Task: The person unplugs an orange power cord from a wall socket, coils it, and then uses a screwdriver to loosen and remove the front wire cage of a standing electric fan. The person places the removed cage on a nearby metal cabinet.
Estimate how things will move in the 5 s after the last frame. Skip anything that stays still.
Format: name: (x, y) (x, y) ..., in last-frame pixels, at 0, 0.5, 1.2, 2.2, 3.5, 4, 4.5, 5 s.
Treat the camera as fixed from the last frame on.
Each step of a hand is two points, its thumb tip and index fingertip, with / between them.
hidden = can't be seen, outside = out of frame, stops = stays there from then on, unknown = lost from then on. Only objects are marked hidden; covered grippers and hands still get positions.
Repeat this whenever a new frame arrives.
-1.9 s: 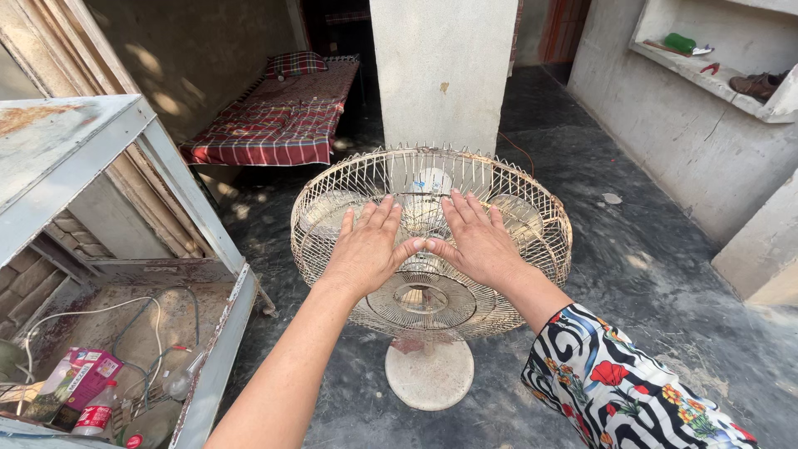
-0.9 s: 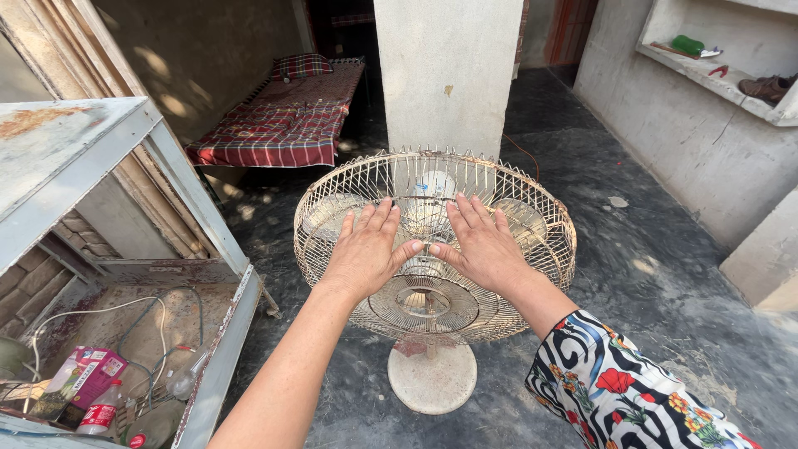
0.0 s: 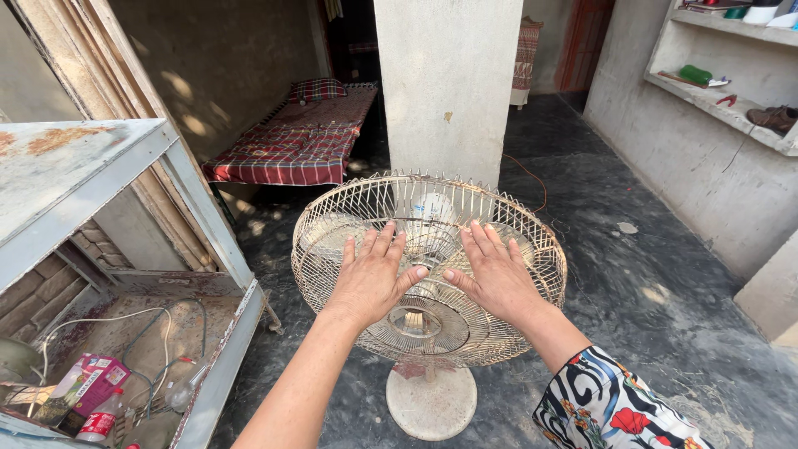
left hand: (425, 269)/(399, 233) (462, 277)/(430, 237) (497, 283)/(466, 235) (638, 258)/(601, 207) (651, 150)/(615, 136) (631, 131)/(604, 117) (623, 102)/(598, 92) (594, 73)/(573, 65)
right hand: (445, 273)/(466, 231) (484, 284)/(505, 239) (534, 289)/(561, 242) (667, 271)/(693, 228) (677, 161)/(686, 138) (645, 132)/(652, 113) (638, 101)/(641, 84) (607, 76)/(608, 62)

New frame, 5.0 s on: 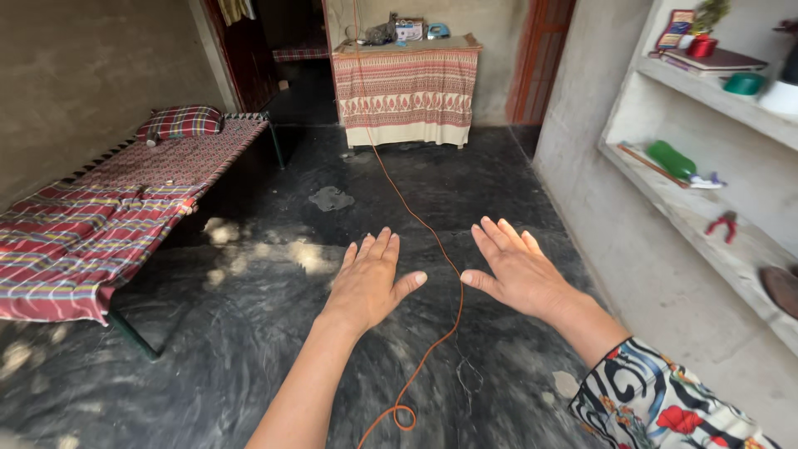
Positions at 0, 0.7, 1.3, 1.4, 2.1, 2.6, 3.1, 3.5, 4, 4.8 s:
left hand: (425, 277)/(392, 235) (455, 163)/(431, 140) (462, 115)/(435, 103) (460, 110)/(434, 99) (446, 80)/(425, 70) (430, 64)/(410, 57) (409, 48)/(391, 41) (399, 40)/(383, 33) (386, 24)/(371, 19) outside
right hand: (463, 277)/(479, 227) (487, 161)/(496, 133) (491, 110)/(492, 91) (487, 106)/(488, 86) (461, 80)/(460, 64) (447, 61)/(443, 48) (424, 48)/(421, 37) (410, 39)/(409, 28) (395, 23)/(391, 9) outside

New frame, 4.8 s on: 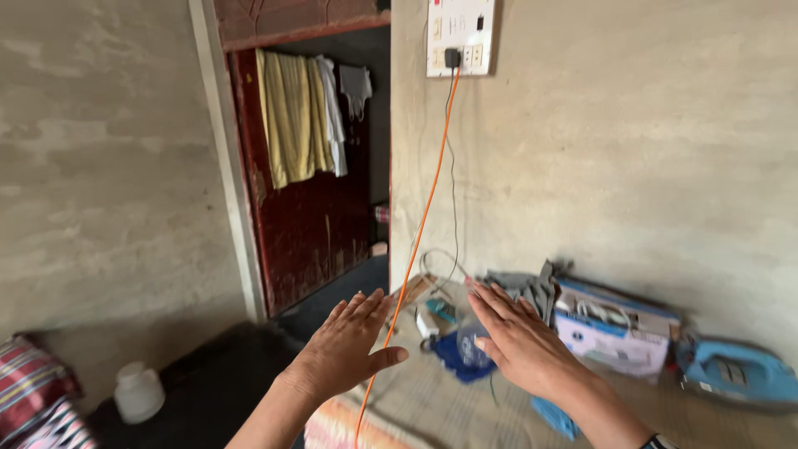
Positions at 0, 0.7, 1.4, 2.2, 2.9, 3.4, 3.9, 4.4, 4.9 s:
orange power cord: (416, 243) (416, 243) (416, 243) (416, 243) (416, 243) (406, 140) (431, 145) (426, 156) (414, 188)
left hand: (407, 354)/(385, 295) (374, 208)/(357, 167) (397, 99)/(392, 81) (418, 69)/(432, 35) (423, 47)/(415, 32) (406, 27)/(396, 32) (409, 29)/(396, 37) (420, 53)/(398, 36) (438, 159)/(423, 158)
right hand: (480, 341)/(472, 290) (443, 184)/(445, 150) (445, 111)/(449, 97) (438, 67)/(446, 75) (446, 66)/(449, 72) (428, 64)/(429, 73) (450, 89)/(451, 97) (442, 100)/(447, 108) (439, 107)/(439, 114)

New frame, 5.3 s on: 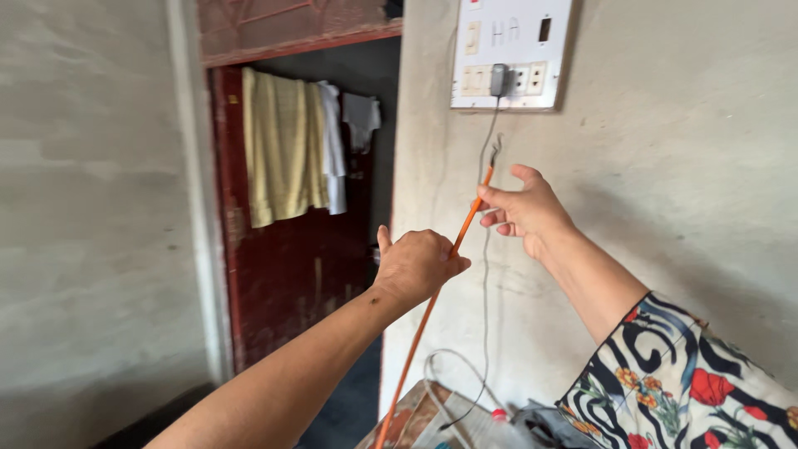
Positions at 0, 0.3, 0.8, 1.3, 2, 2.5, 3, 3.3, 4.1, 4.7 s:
orange power cord: (431, 303) (369, 343) (227, 363) (134, 337) (58, 384) (41, 444) (26, 413) outside (63, 432) outside
left hand: (466, 264)/(445, 280) (413, 295)/(395, 293) (261, 303)/(250, 304) (114, 366)/(105, 368) (59, 386)/(68, 392) outside outside outside outside outside
right hand: (484, 191)/(516, 172) (439, 250)/(436, 240) (303, 289)/(311, 302) (252, 269)/(248, 282) (142, 352)/(140, 348) (27, 402)/(27, 422) (36, 367)/(27, 372) (43, 370)/(36, 375) (62, 347)/(55, 355) outside

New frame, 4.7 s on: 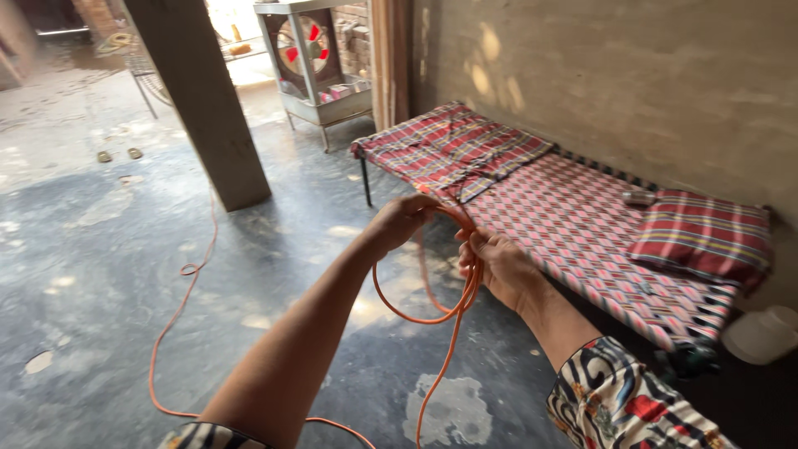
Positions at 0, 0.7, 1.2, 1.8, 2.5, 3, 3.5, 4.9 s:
orange power cord: (468, 287) (394, 212) (463, 182) (352, 185) (263, 158) (337, 150) (318, 104) (201, 68)
left hand: (429, 212)/(435, 204) (356, 286)/(360, 285) (267, 246)/(266, 264) (343, 147)/(347, 154) (227, 181)/(258, 188) (167, 209)/(191, 212) (149, 122)/(155, 121) (156, 150)/(160, 151)
right hand: (474, 229)/(457, 237) (425, 156)/(417, 154) (503, 135)/(495, 134) (350, 156)/(345, 161) (283, 110)/(278, 108) (351, 104)/(351, 108) (317, 70)/(313, 74) (218, 23)/(215, 25)

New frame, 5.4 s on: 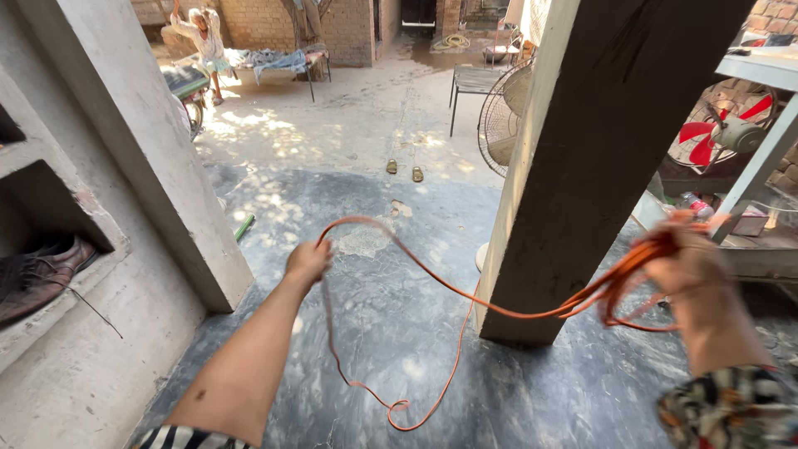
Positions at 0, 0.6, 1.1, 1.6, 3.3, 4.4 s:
orange power cord: (617, 277) (402, 174) (485, 181) (511, 161) (500, 93) (445, 131)
left hand: (330, 240)/(332, 257) (407, 145)/(406, 151) (338, 193)/(337, 194) (340, 142)/(337, 155) (400, 113)/(396, 119) (458, 98)/(463, 104)
right hand: (681, 213)/(679, 214) (426, 121)/(416, 121) (550, 143)/(544, 141) (564, 132)/(562, 133) (523, 59)/(522, 59) (452, 123)/(455, 126)

